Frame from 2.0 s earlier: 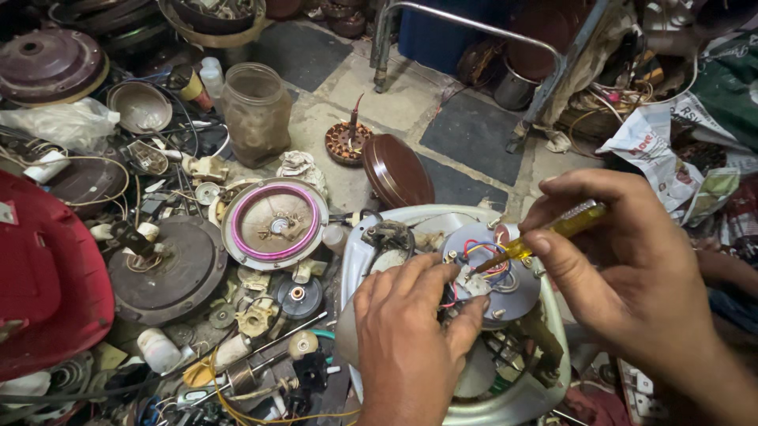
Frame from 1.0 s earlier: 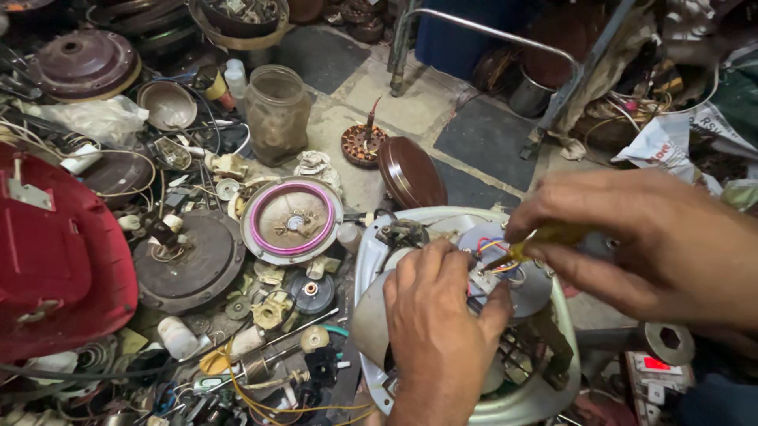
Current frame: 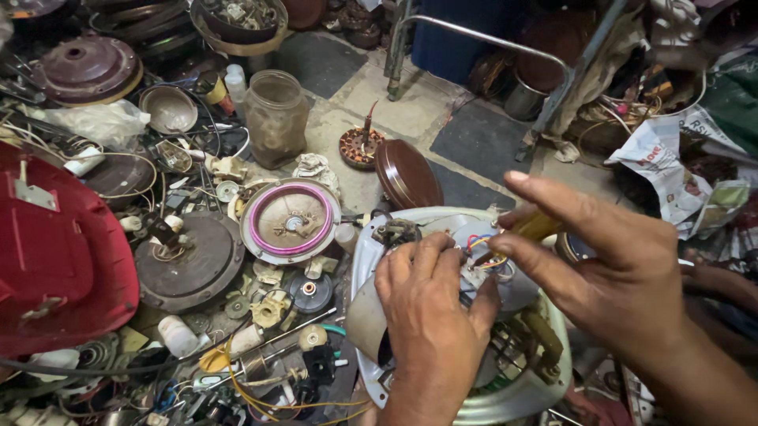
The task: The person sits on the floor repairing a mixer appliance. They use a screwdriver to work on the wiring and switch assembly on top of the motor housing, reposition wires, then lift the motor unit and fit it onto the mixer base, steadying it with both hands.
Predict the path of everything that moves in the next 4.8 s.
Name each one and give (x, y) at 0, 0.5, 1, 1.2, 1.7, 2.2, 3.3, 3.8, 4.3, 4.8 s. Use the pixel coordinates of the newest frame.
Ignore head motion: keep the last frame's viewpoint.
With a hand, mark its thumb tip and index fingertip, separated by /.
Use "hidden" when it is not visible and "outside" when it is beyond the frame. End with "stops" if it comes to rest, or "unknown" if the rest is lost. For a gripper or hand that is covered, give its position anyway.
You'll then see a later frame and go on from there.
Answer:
yellow-handled screwdriver: (523, 233) (522, 237) (522, 231) (593, 182) (572, 245) (560, 262) (548, 274) (544, 276) (546, 271) (510, 269)
white fan frame with motor: (476, 314) (475, 313) (479, 315) (479, 313) (473, 304) (472, 312) (477, 317) (479, 328) (479, 339) (482, 336)
left hand: (492, 283)/(459, 253) (492, 283)/(460, 257) (489, 284)/(459, 259) (490, 283)/(460, 260) (491, 284)/(463, 260) (489, 286)/(460, 261) (492, 284)/(461, 259) (491, 285)/(465, 257) (489, 288)/(463, 259) (431, 284)/(434, 253)
right hand: (502, 244)/(513, 166) (533, 246)/(539, 179) (522, 239)/(526, 171) (605, 187)/(613, 139) (524, 250)/(522, 226) (506, 278)/(510, 221) (504, 294)/(510, 225) (501, 281)/(509, 224) (499, 281)/(518, 217) (498, 289)/(459, 251)

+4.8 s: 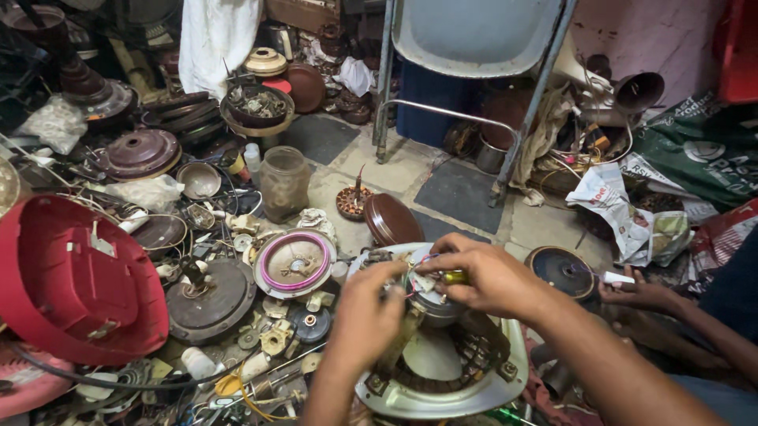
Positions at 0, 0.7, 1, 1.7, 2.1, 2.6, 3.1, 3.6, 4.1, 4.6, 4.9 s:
yellow-handled screwdriver: (454, 277) (447, 272) (449, 272) (456, 267) (483, 249) (492, 272) (501, 282) (485, 294) (491, 293) (496, 265) (491, 267)
gray cylindrical motor cover: (357, 320) (369, 322) (359, 277) (420, 272) (437, 261) (451, 261) (455, 260) (465, 261) (462, 263) (450, 265) (447, 267)
left hand: (397, 293)/(400, 270) (362, 366)/(350, 296) (363, 317)/(368, 288) (445, 307)/(380, 236) (459, 300)/(405, 226) (471, 303)/(428, 231) (457, 278)/(399, 227) (464, 281)/(409, 230) (467, 288)/(407, 235) (410, 268)/(403, 238) (410, 265)/(405, 235)
right hand: (446, 293)/(416, 266) (441, 290)/(418, 267) (440, 291)/(418, 265) (446, 286)/(427, 252) (476, 258)/(463, 222) (482, 267)/(467, 255) (487, 283)/(471, 254) (454, 304)/(461, 257) (462, 301)/(464, 258) (478, 261)/(467, 232) (468, 267)/(463, 239)

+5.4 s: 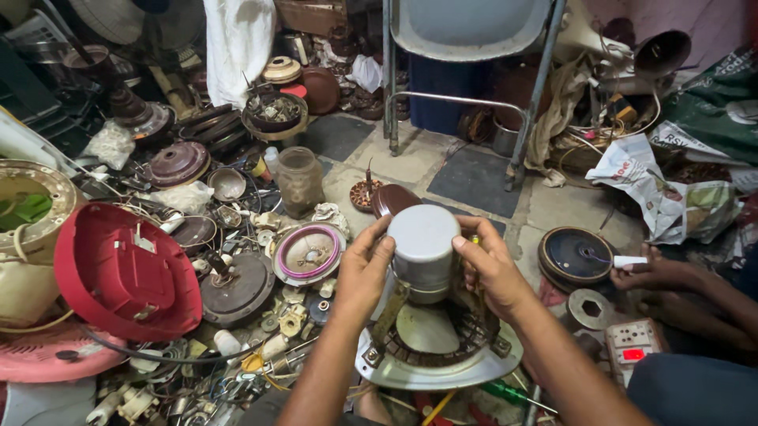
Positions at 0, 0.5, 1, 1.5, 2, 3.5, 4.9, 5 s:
white fan frame with motor: (434, 311) (434, 311) (434, 311) (434, 311) (434, 311) (434, 311) (397, 304) (397, 305)
gray cylindrical motor cover: (424, 244) (422, 242) (424, 238) (426, 244) (425, 246) (424, 249) (409, 252) (417, 250)
left hand: (393, 239)/(391, 218) (392, 236)/(385, 216) (387, 228)/(391, 211) (386, 219)/(397, 206) (385, 221)/(395, 212) (362, 237)/(370, 218) (411, 293)/(397, 260) (409, 291)/(393, 257)
right hand: (456, 240)/(451, 225) (461, 240)/(453, 218) (457, 242)/(454, 218) (462, 244)/(461, 234) (458, 247)/(458, 232) (460, 232)/(455, 216) (438, 293)/(421, 205) (444, 290)/(434, 205)

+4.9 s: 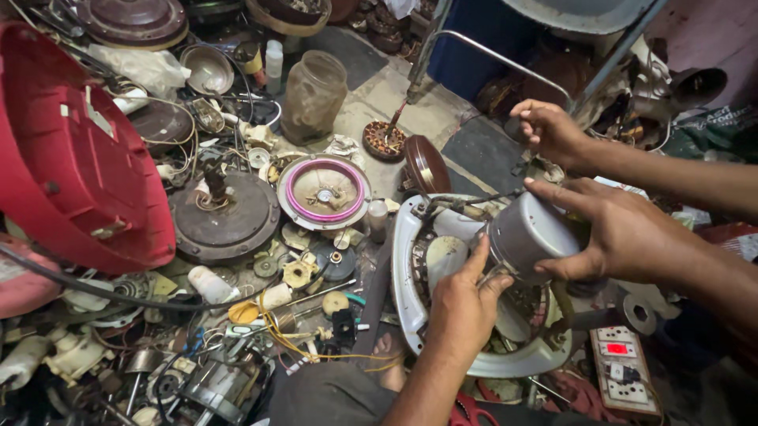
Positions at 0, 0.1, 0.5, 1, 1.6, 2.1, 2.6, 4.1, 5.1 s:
yellow-handled screwdriver: hidden hidden (617, 340) outside (543, 413) (545, 364) (539, 350) outside hidden
white fan frame with motor: (480, 284) (479, 286) (493, 294) (493, 294) (476, 285) (472, 270) (462, 274) stops
left hand: (508, 278)/(486, 235) (508, 275)/(485, 231) (415, 240)/(411, 224) (366, 237)/(361, 245) (394, 265)/(374, 263) (378, 253)/(369, 243) (374, 253)/(368, 234) (316, 198)/(300, 192) (324, 182)/(327, 177)
right hand: (539, 283)/(527, 180) (543, 280)/(533, 182) (588, 324)/(586, 309) (597, 387)/(593, 380) (551, 336)/(542, 347) (545, 319)/(534, 315) (521, 328)/(512, 332) (606, 313)/(602, 295) (492, 140)/(482, 135)

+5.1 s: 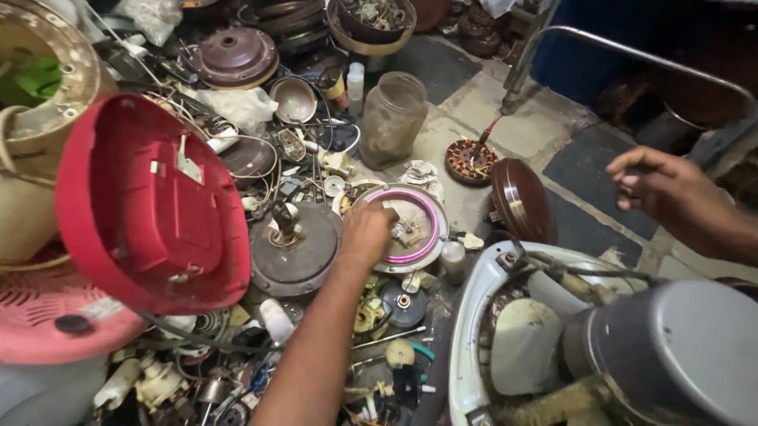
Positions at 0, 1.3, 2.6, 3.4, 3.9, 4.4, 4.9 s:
left hand: (396, 220)/(400, 213) (379, 235)/(376, 229) (371, 225)/(373, 224) (387, 227)/(379, 222) (373, 224)/(375, 225) (378, 213)/(370, 208) (382, 225)/(384, 227)
right hand: (617, 177)/(601, 169) (635, 194)/(618, 198) (588, 230)/(578, 224) (565, 247)/(545, 241) (549, 251)/(541, 243) (542, 245)/(537, 249) (544, 254)/(545, 247)

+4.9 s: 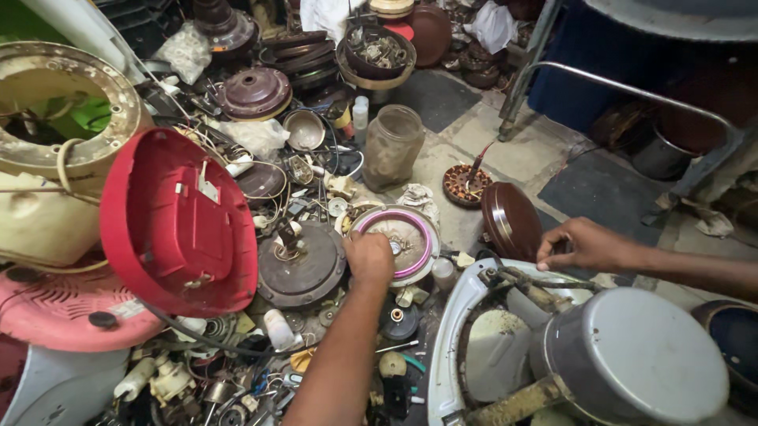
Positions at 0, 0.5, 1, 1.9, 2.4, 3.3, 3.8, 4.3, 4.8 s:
left hand: (379, 243)/(382, 245) (383, 217)/(380, 222) (392, 235)/(392, 234) (399, 225)/(399, 232) (392, 243)/(392, 239) (373, 241)/(375, 241) (373, 244)/(375, 244) (348, 226)/(350, 220) (348, 236)/(361, 227)
right hand: (526, 271)/(529, 264) (538, 252)/(534, 241) (541, 282)/(537, 270) (540, 261)/(535, 263) (544, 274)/(542, 268) (550, 276)/(550, 272) (551, 273)/(560, 273) (555, 246)/(562, 253) (567, 216)/(576, 242)

